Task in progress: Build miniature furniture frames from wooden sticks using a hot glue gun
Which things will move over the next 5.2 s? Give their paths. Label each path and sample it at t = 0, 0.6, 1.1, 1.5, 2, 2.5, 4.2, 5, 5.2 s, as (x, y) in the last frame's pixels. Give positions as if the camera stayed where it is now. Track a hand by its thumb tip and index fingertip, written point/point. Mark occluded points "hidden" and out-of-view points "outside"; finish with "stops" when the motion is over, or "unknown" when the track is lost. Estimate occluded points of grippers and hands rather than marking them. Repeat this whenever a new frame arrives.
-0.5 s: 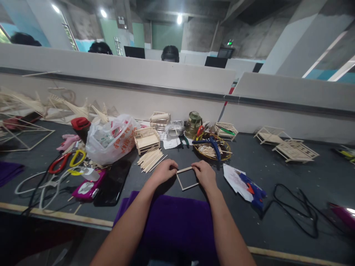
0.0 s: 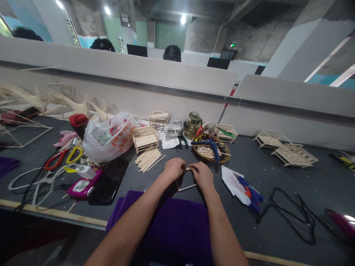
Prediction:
rectangular wooden stick frame: (186, 178) (187, 178) (185, 176) (185, 177) (185, 175) (185, 175) (182, 173) stops
blue hot glue gun: (253, 194) (253, 194) (253, 194) (253, 194) (253, 194) (249, 193) (211, 163) (207, 167) (206, 167)
thin wooden stick: (187, 168) (186, 168) (186, 166) (186, 167) (183, 165) stops
left hand: (183, 170)/(185, 171) (180, 169)/(183, 169) (179, 170)/(182, 169) (180, 170)/(182, 169) (178, 169)/(180, 167) (178, 169)/(180, 168) (175, 165)/(178, 167) stops
right hand: (192, 168)/(189, 168) (200, 170)/(198, 172) (197, 169)/(193, 165) (196, 169)/(193, 165) (219, 163)/(217, 167) (255, 191)/(261, 204) (204, 165)/(203, 168) (201, 169)/(202, 176) (201, 169)/(202, 177)

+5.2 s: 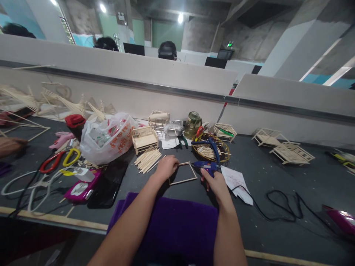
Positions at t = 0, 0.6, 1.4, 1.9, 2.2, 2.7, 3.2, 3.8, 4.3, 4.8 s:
blue hot glue gun: (208, 167) (207, 167) (206, 167) (207, 168) (207, 167) (186, 168) (182, 169) stops
thin wooden stick: (183, 164) (183, 164) (183, 164) (182, 164) (183, 164) (172, 152) stops
left hand: (176, 165)/(179, 166) (177, 165)/(179, 166) (176, 164)/(179, 166) (176, 165)/(179, 166) (176, 165)/(180, 166) (171, 156)/(173, 155) stops
right hand: (202, 169)/(203, 177) (201, 169)/(203, 178) (201, 169)/(204, 179) (201, 169)/(205, 181) (201, 170)/(205, 180) (183, 173)/(185, 181) (179, 174)/(182, 181) (178, 174)/(180, 177) stops

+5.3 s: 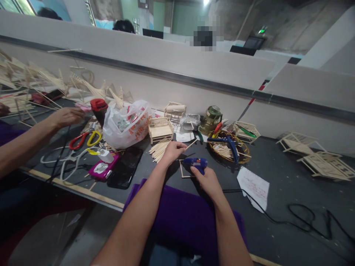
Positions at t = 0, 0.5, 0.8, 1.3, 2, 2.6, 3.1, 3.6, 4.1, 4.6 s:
blue hot glue gun: (197, 163) (198, 163) (205, 165) (264, 179) (266, 186) (264, 191) stops
thin wooden stick: (187, 147) (188, 148) (190, 150) (196, 159) (196, 160) (193, 158) (186, 157) (184, 157) (184, 157) (191, 157)
left hand: (185, 150)/(188, 149) (185, 151)/(188, 149) (186, 153)/(189, 152) (190, 159)/(193, 160) (190, 160)/(192, 162) (188, 156)/(189, 158) (175, 157)/(180, 156) stops
right hand: (193, 167)/(194, 173) (194, 168)/(195, 174) (201, 169)/(202, 177) (252, 178)/(251, 183) (259, 186)/(267, 192) (219, 161)/(217, 157) (191, 158)/(188, 154) (187, 157)/(186, 157) (190, 156)/(188, 155) (209, 157)/(206, 154)

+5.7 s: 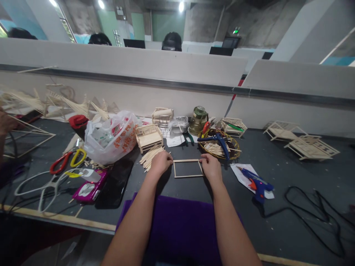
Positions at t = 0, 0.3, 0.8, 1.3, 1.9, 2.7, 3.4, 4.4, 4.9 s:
left hand: (171, 162)/(172, 161) (171, 162)/(173, 162) (174, 162)/(173, 162) (174, 161)/(174, 161) (169, 159)/(174, 158) (181, 159)/(184, 162) (184, 160)/(187, 159) stops

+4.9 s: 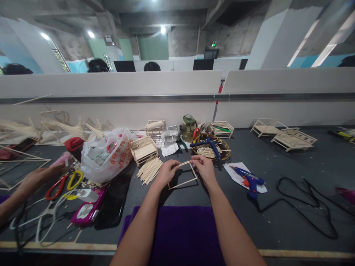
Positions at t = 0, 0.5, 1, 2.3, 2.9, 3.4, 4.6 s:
thin wooden stick: (183, 163) (182, 163) (183, 163) (183, 164) (183, 165) (183, 165) (185, 171)
right hand: (194, 161)/(192, 158) (194, 160)/(192, 157) (193, 159)/(192, 157) (193, 159)/(190, 158) (193, 160)/(192, 157) (194, 162)/(192, 162) (200, 155)/(197, 155)

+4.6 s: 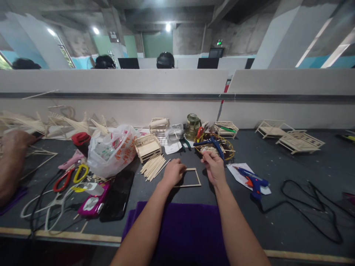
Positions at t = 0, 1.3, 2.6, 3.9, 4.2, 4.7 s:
thin wooden stick: (189, 169) (181, 170) (181, 170) (186, 173) (189, 172) (189, 173)
thin wooden stick: hidden hidden (168, 165) (186, 170) (190, 170) (189, 170)
left hand: (185, 169)/(186, 169) (135, 132)/(134, 132) (164, 169)/(164, 170) (173, 173)/(176, 172) (176, 173)/(177, 170) (176, 175)/(176, 174)
right hand: (204, 154)/(201, 154) (190, 161)/(187, 151) (200, 156)/(199, 153) (202, 171)/(200, 172) (206, 170)/(204, 171) (203, 170)/(201, 171)

